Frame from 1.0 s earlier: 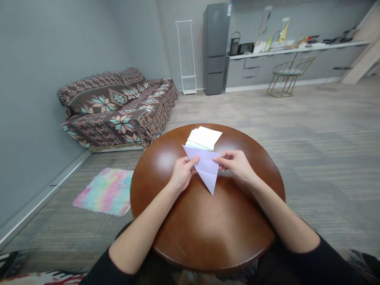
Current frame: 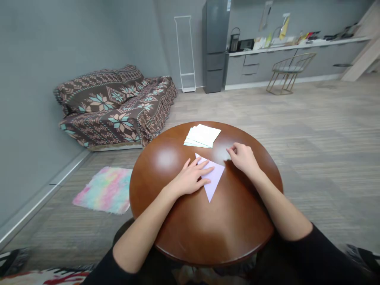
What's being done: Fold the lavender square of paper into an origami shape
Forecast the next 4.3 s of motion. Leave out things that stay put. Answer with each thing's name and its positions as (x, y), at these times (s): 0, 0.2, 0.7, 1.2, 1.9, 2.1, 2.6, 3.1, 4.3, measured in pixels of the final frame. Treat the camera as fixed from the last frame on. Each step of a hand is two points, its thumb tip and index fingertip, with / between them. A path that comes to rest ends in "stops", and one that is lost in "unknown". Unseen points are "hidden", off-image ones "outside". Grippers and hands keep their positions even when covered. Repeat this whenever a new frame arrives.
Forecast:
lavender origami paper: (210, 174) (210, 174) (207, 181) (208, 184) (204, 181) (200, 178) (205, 185) (203, 181) (197, 181)
left hand: (211, 181)/(215, 169) (208, 182)/(215, 170) (196, 188)/(215, 177) (197, 193)/(214, 178) (203, 186)/(206, 170) (200, 183)/(201, 167) (202, 191)/(211, 175) (201, 188)/(207, 172) (201, 187)/(207, 172)
right hand: (228, 150)/(230, 156) (224, 154)/(225, 158) (221, 159)/(221, 162) (218, 160)/(218, 164) (212, 167)/(218, 167) (213, 163)/(219, 163) (213, 167)/(216, 164) (215, 169)/(215, 166) (215, 163)/(217, 163)

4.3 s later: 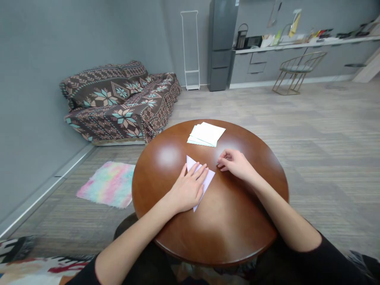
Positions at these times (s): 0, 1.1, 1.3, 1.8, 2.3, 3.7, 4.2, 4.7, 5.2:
lavender origami paper: (199, 179) (202, 184) (201, 184) (201, 184) (201, 185) (207, 183) (207, 179) (209, 176) (209, 175)
left hand: (203, 185)/(210, 170) (205, 192)/(210, 174) (205, 192)/(209, 174) (205, 192)/(214, 176) (205, 193)/(216, 178) (205, 203)/(218, 187) (208, 191)/(216, 186) (200, 180)/(212, 173) (200, 171)/(196, 158)
right hand: (219, 162)/(221, 162) (214, 168)/(216, 167) (214, 168)/(216, 167) (218, 177)/(218, 174) (218, 178)/(218, 175) (211, 167)/(213, 170) (215, 163)/(217, 163) (214, 163)/(214, 162) (216, 169)/(218, 167)

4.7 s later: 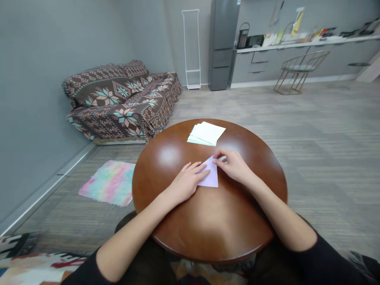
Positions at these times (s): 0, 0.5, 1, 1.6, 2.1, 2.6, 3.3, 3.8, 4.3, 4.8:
lavender origami paper: (208, 175) (208, 174) (203, 158) (203, 160) (203, 160) (203, 160) (203, 164) (203, 167) (204, 169) (204, 171)
left hand: (199, 178)/(211, 172) (199, 170)/(195, 157) (202, 165)/(200, 170) (201, 166)/(200, 170) (202, 165)/(200, 170) (202, 165)/(200, 171) (203, 169)/(196, 176) (200, 171)/(196, 178) (200, 175)/(205, 166) (200, 175)/(205, 162)
right hand: (214, 162)/(213, 161) (215, 168)/(217, 166) (213, 161)/(216, 159) (212, 166)/(216, 165) (212, 166)/(216, 165) (212, 167)/(216, 165) (209, 166)/(212, 154) (206, 173)/(207, 156) (206, 174)/(206, 157) (209, 176)/(204, 162)

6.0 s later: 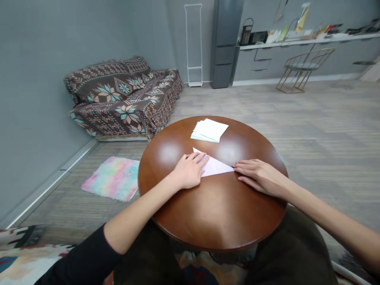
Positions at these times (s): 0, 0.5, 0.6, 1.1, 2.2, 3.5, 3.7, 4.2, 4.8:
lavender origami paper: (211, 165) (205, 169) (203, 169) (215, 183) (214, 174) (204, 153) (204, 153) (202, 161) (212, 166)
left hand: (203, 170)/(209, 158) (203, 177)/(196, 166) (204, 179)/(194, 167) (211, 163)/(210, 167) (207, 160)/(205, 167) (196, 153)/(198, 152) (193, 154)/(199, 151) (187, 146)/(204, 151) (208, 162)/(208, 158)
right hand: (241, 178)/(231, 172) (242, 164)/(237, 159) (235, 160)/(231, 156) (209, 160)/(212, 163) (214, 154)/(217, 161) (214, 159)/(217, 156) (215, 157)/(220, 157) (218, 164)/(205, 164) (211, 164)/(208, 158)

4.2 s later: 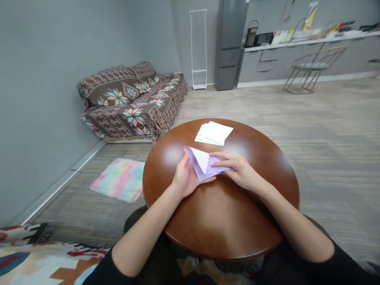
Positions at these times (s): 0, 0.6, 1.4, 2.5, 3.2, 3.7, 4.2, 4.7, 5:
lavender origami paper: (206, 165) (216, 170) (220, 163) (224, 164) (223, 164) (223, 165) (221, 171) (220, 183) (217, 180)
left hand: (191, 150)/(209, 154) (213, 166)/(213, 162) (209, 162)/(207, 160) (210, 163)/(209, 160) (210, 163)/(207, 161) (209, 163)/(206, 162) (210, 167)/(207, 165) (213, 170)/(205, 160) (207, 167)/(198, 155)
right hand: (223, 168)/(210, 168) (216, 169)/(212, 162) (218, 164)/(219, 155) (217, 164)/(221, 155) (217, 163)/(221, 154) (217, 162)/(222, 153) (216, 166)/(221, 156) (216, 173)/(222, 158) (218, 176)/(221, 162)

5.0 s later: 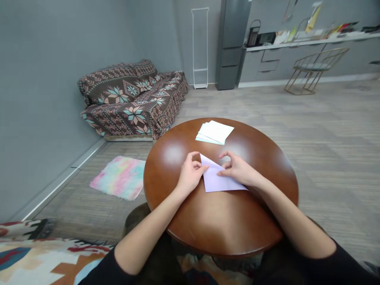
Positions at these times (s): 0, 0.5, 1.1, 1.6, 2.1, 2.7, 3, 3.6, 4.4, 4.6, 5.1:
lavender origami paper: (217, 178) (215, 174) stops
left hand: (208, 166)/(199, 153) (199, 190)/(213, 186) (198, 188)/(212, 183) (197, 192)/(212, 187) (204, 206)/(215, 188) (204, 206)/(211, 187) (202, 205)/(210, 187) (201, 198)/(211, 184) stops
right hand: (218, 174)/(221, 160) (222, 169)/(219, 159) (216, 175)/(211, 172) (214, 179)/(208, 167) (214, 179)/(213, 174) (218, 182)/(205, 176) (214, 182)/(204, 179) (213, 181)/(205, 178) stops

